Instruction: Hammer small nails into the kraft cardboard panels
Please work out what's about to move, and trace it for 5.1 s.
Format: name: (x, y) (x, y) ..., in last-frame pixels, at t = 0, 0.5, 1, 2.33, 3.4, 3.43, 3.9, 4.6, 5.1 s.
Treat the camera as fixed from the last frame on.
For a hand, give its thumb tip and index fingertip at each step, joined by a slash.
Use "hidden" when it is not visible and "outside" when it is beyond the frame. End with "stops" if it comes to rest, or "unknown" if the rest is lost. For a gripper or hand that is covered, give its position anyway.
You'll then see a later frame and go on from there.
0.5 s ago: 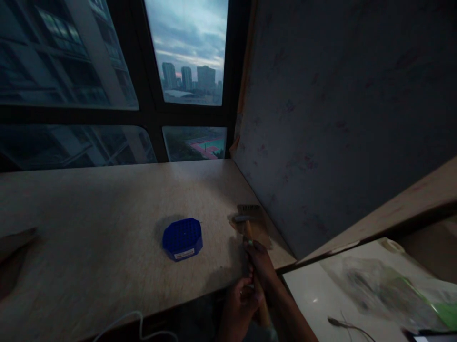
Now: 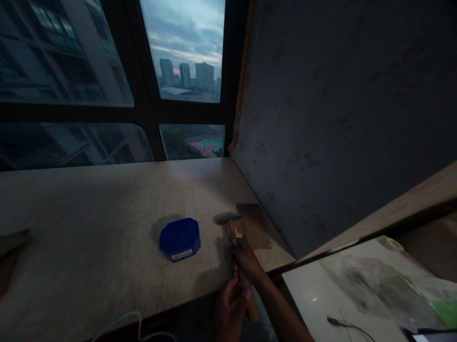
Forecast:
kraft cardboard panel with clear tape: (253, 225) (253, 225) (253, 225) (253, 225) (254, 226) (254, 226) (255, 226) (265, 231) (142, 313)
left hand: (247, 289)/(244, 277) (243, 275)/(238, 269) (239, 282)/(231, 273) (229, 310)/(223, 319) (254, 230)/(245, 223) (253, 229)/(245, 223) (251, 231)/(246, 226) (245, 228)/(236, 222) (107, 306)/(111, 288)
right hand: (228, 244)/(230, 249) (226, 242)/(229, 248) (265, 293)/(256, 300) (229, 327)/(221, 329) (258, 217)/(259, 215) (258, 216)/(259, 214) (262, 216)/(262, 214) (277, 223)/(275, 217) (155, 280)/(161, 266)

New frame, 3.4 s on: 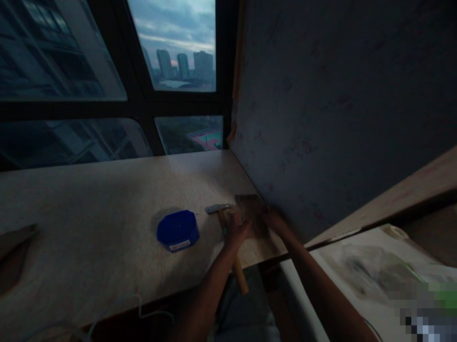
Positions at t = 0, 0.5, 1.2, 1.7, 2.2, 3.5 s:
kraft cardboard panel with clear tape: (252, 217) (253, 216) (262, 221) (139, 299) outside outside
left hand: (250, 220)/(243, 214) (248, 222)/(244, 217) (241, 219)/(233, 213) (105, 294)/(112, 277) outside outside
right hand: (256, 207)/(258, 205) (260, 207)/(261, 205) (274, 213)/(273, 207) (150, 269)/(158, 257) outside outside

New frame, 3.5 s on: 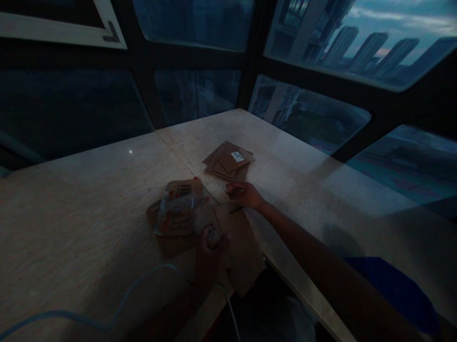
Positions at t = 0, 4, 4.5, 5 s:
right hand: (228, 187)/(226, 188) (229, 211)/(232, 210) (234, 213)/(231, 215) (235, 208)/(232, 213)

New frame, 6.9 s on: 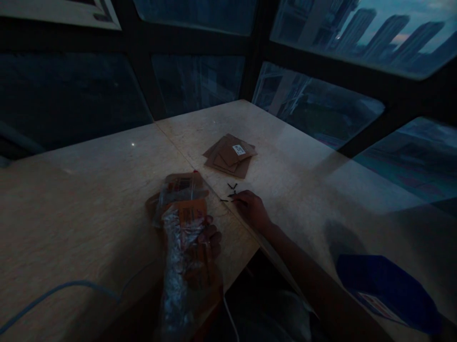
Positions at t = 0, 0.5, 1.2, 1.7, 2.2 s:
kraft cardboard panel with clear tape: hidden hidden (229, 244) (252, 249) (288, 282)
right hand: (236, 202)/(230, 199) (242, 206)/(234, 194) (233, 272)/(229, 245) (260, 263)/(255, 255) (304, 312)/(286, 293)

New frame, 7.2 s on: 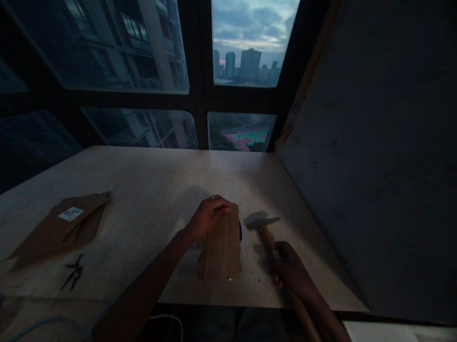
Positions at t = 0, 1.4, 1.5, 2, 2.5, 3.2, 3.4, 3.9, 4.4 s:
wooden-handled hammer: (274, 252) (258, 258) (257, 258) (261, 258) (260, 257) (263, 258) (263, 258) (274, 233) (259, 227)
kraft cardboard panel with clear tape: (221, 242) (218, 254) (216, 251) (219, 251) (219, 253) (223, 251) stops
left hand: (230, 208)/(234, 209) (230, 213)/(230, 207) (228, 214)/(228, 209) (231, 215)/(231, 207) (231, 214)/(232, 209) (231, 215)/(232, 209) (232, 215)/(234, 211) (232, 217)/(234, 210) (230, 219)/(232, 209)
right hand: (271, 257)/(273, 249) (238, 255)/(247, 258) (238, 256)/(247, 260) (242, 257)/(251, 259) (242, 257)/(250, 258) (244, 254)/(254, 255) (244, 254)/(253, 254) (271, 230)/(264, 229) (253, 227)/(248, 225)

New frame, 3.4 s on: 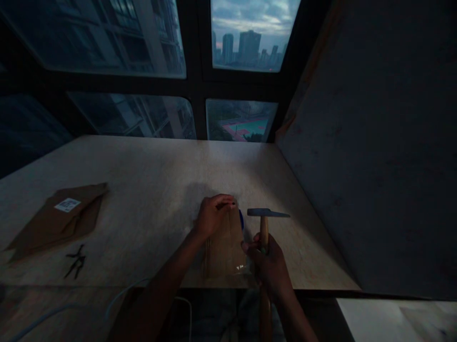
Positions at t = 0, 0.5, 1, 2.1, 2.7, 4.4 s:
wooden-handled hammer: (264, 245) (277, 221) (261, 215) (255, 217) (263, 227) hidden
kraft cardboard panel with clear tape: (225, 239) (226, 239) (226, 240) (226, 240) (226, 240) (231, 230)
left hand: (233, 204)/(235, 200) (234, 207)/(235, 200) (232, 208)/(233, 199) (232, 209)/(233, 197) (225, 205)/(227, 191) (60, 284)/(70, 281)
right hand: (245, 242)/(254, 242) (274, 218)/(265, 218) (256, 215)/(250, 213) (254, 217)/(250, 219) (254, 226)/(252, 224) unknown

